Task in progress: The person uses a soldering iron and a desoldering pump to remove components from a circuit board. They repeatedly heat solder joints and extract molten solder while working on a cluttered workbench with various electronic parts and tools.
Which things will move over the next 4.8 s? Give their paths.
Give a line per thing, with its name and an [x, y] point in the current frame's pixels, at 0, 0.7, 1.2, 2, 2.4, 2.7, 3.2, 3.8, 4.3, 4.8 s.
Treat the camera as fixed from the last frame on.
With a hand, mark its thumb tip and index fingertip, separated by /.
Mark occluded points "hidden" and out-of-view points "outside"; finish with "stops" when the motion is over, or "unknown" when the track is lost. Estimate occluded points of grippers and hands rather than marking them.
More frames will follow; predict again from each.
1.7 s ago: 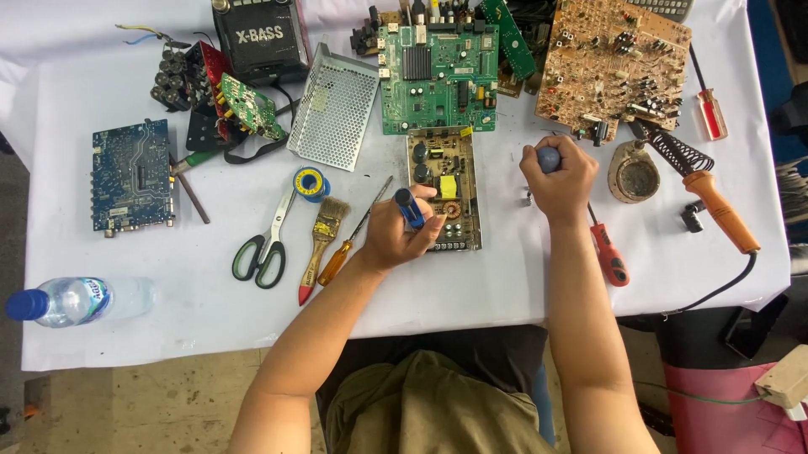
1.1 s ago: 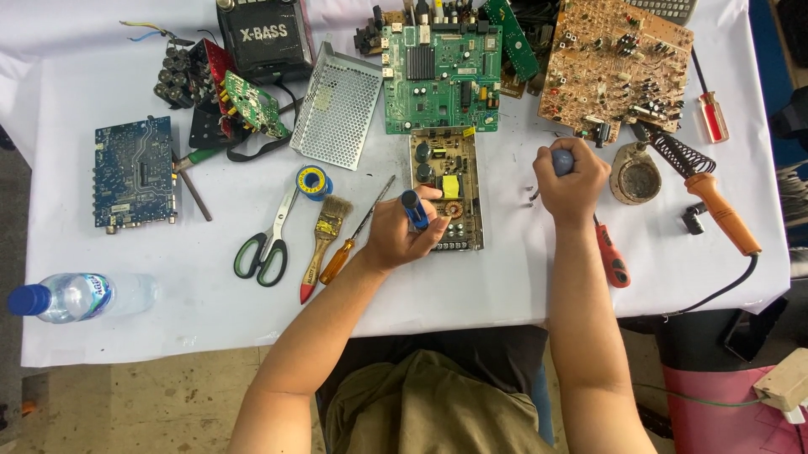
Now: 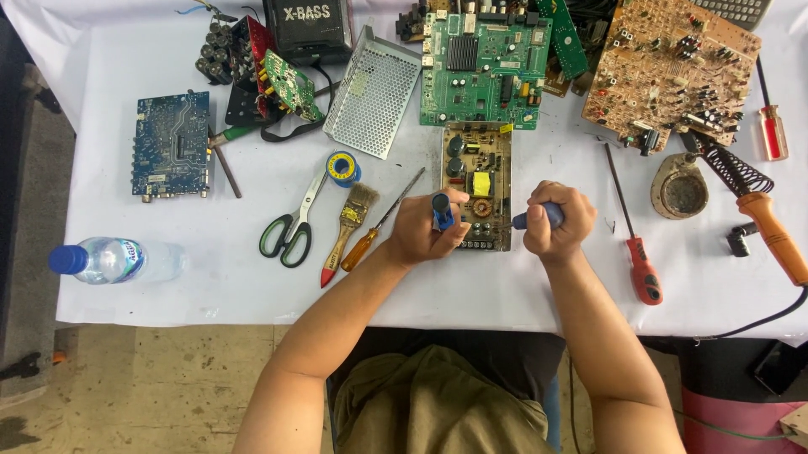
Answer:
blue desoldering pump with black end: [442, 212] [452, 196] [441, 190] stops
screwdriver with blue-grey handle: [538, 217] [495, 230] [491, 230] [489, 232] [484, 237] [481, 241] [481, 239] [473, 245] [480, 239] [478, 239]
left hand: [467, 227]/[466, 206] [467, 207]/[479, 182] [462, 201]/[473, 186] [449, 203]/[475, 188] stops
right hand: [534, 203]/[532, 205] [478, 232]/[483, 220] [473, 229]/[476, 220] [472, 231]/[476, 224] [464, 236]/[472, 227] [461, 238]/[468, 230] [461, 235]/[470, 226] [453, 242]/[460, 231] [459, 235]/[469, 228] [456, 233]/[465, 228]

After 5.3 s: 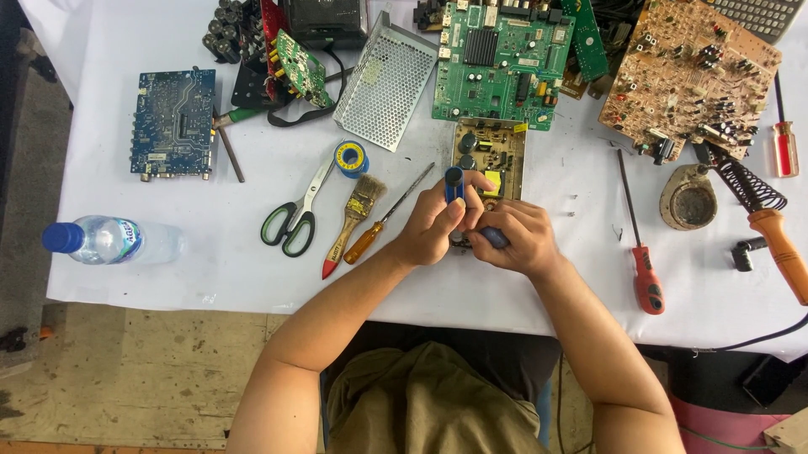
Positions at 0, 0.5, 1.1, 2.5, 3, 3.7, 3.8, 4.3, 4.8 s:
blue desoldering pump with black end: [454, 185] [455, 182] [450, 196] [458, 204] [456, 207] stops
screwdriver with blue-grey handle: [491, 236] [502, 249] [497, 245] [507, 243] [506, 242] [508, 243] [507, 244] [502, 249] [499, 253]
left hand: [461, 203]/[490, 186] [461, 195]/[491, 187] [453, 196]/[501, 213] [469, 226]/[487, 226] [484, 230]/[491, 228] stops
right hand: [469, 229]/[478, 225] [480, 253]/[495, 237] [471, 245]/[487, 235] [483, 240]/[496, 233] [482, 239]/[496, 229] [482, 239]/[495, 228] [482, 240]/[495, 227] [478, 248]/[491, 233] [475, 251]/[486, 239]

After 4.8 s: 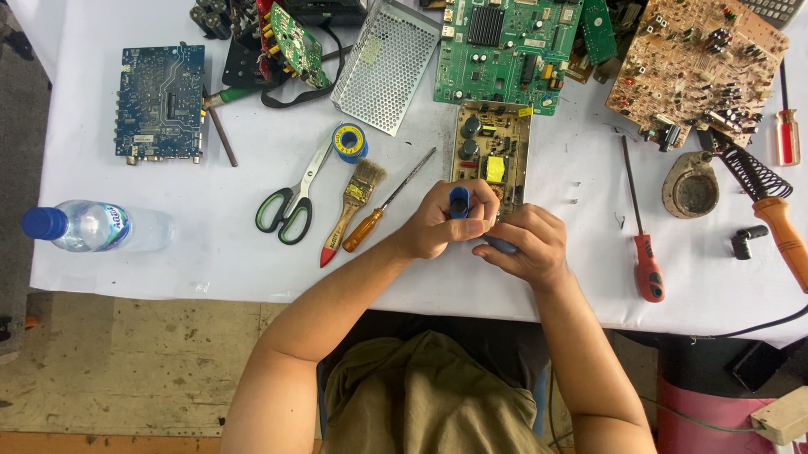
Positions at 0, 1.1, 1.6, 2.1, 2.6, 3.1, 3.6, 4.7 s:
blue desoldering pump with black end: [460, 201] [461, 203] [462, 203] [462, 205] [463, 205] [463, 206] [464, 203] [463, 172]
screwdriver with blue-grey handle: [499, 243] [506, 229] [508, 228] [507, 232] [507, 232] [504, 237] [493, 234] [489, 227]
left hand: [490, 225]/[492, 223] [491, 228]/[494, 226] [490, 227]/[493, 226] [490, 230]/[494, 227] [492, 230]/[495, 228] [493, 231]/[497, 228] [476, 215]/[496, 222] [494, 186]/[496, 198]
right hand: [475, 241]/[486, 228] [480, 236]/[493, 214] [485, 236]/[496, 211] [485, 237]/[497, 216] [484, 236]/[497, 217] [479, 236]/[494, 223] [472, 234]/[489, 227] [467, 231]/[481, 218]

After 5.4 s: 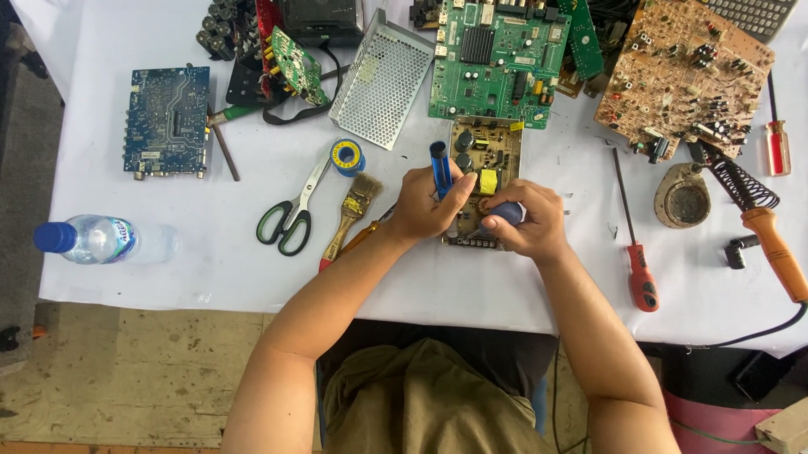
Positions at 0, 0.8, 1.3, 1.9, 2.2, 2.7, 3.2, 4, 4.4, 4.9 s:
blue desoldering pump with black end: [441, 169] [446, 170] [447, 169] [446, 169] [446, 170] [447, 170] [447, 171] [447, 172] [440, 192] [440, 196]
screwdriver with blue-grey handle: [504, 214] [497, 215] [497, 215] [489, 228] [493, 227] [488, 232] [492, 231] [489, 229] [489, 228] [495, 230]
left hand: [470, 175]/[460, 200] [476, 180]/[463, 198] [478, 181]/[464, 197] [478, 182]/[464, 196] [478, 183]/[466, 196] [477, 184]/[465, 195] [478, 184]/[466, 197] [479, 184]/[466, 198] [468, 196]/[459, 210] [469, 199]/[458, 213]
right hand: [480, 219]/[485, 205] [477, 216]/[483, 205] [477, 217]/[482, 205] [463, 231]/[473, 219] [467, 229]/[476, 216] [466, 232]/[477, 221] [471, 232]/[480, 219] [466, 227]/[477, 216] [466, 223]/[477, 215] [471, 221]/[480, 217]

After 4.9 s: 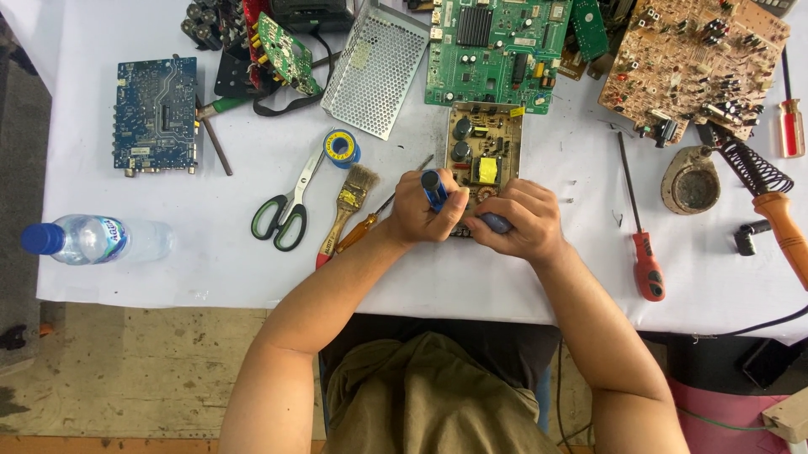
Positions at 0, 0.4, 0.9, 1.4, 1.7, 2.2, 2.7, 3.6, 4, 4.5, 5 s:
blue desoldering pump with black end: [434, 189] [436, 191] [438, 190] [439, 189] [440, 189] [441, 187] [440, 171] [449, 163] [455, 182] [464, 175] [426, 173]
screwdriver with blue-grey handle: [492, 223] [488, 219] [488, 223] [489, 220] [488, 224] [483, 227] [482, 232] [512, 204] [522, 195] [541, 184] [603, 167]
left hand: [464, 191]/[454, 206] [466, 192]/[454, 207] [467, 193]/[454, 206] [468, 192]/[458, 205] [468, 193]/[459, 206] [471, 195]/[460, 204] [453, 180]/[466, 168] [469, 180]/[478, 153] [475, 169]/[504, 191] [478, 198]/[479, 149] [448, 183]/[454, 169]
right hand: [468, 214]/[477, 209] [462, 211]/[473, 207] [463, 218]/[472, 213] [464, 213]/[474, 208] [462, 219]/[472, 214] [459, 220]/[471, 214] [455, 242]/[469, 221] [490, 216]/[495, 192] [500, 197]/[506, 182] [533, 168]/[534, 170] [619, 136]/[608, 153]

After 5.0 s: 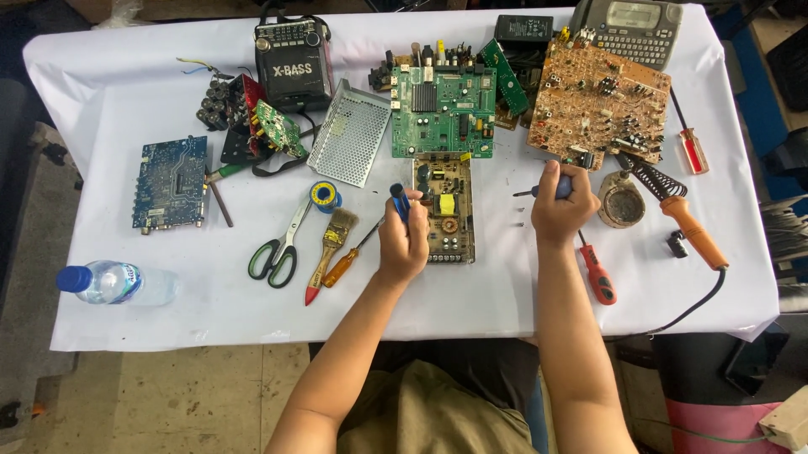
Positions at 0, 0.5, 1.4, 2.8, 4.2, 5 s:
blue desoldering pump with black end: [400, 204] [411, 221] [416, 210] [398, 196] [387, 204] [391, 207]
screwdriver with blue-grey handle: [550, 189] [552, 192] [536, 195] [536, 197] [506, 220] [510, 220]
left hand: [420, 211]/[424, 200] [399, 201]/[435, 241] [425, 217]/[437, 202] [413, 203]/[418, 186] [402, 210]/[410, 191] [405, 214]/[413, 194]
right hand: [557, 162]/[553, 178] [544, 179]/[545, 188] [521, 180]/[528, 194] [519, 180]/[527, 197] [483, 210]/[494, 219] [486, 210]/[500, 220]

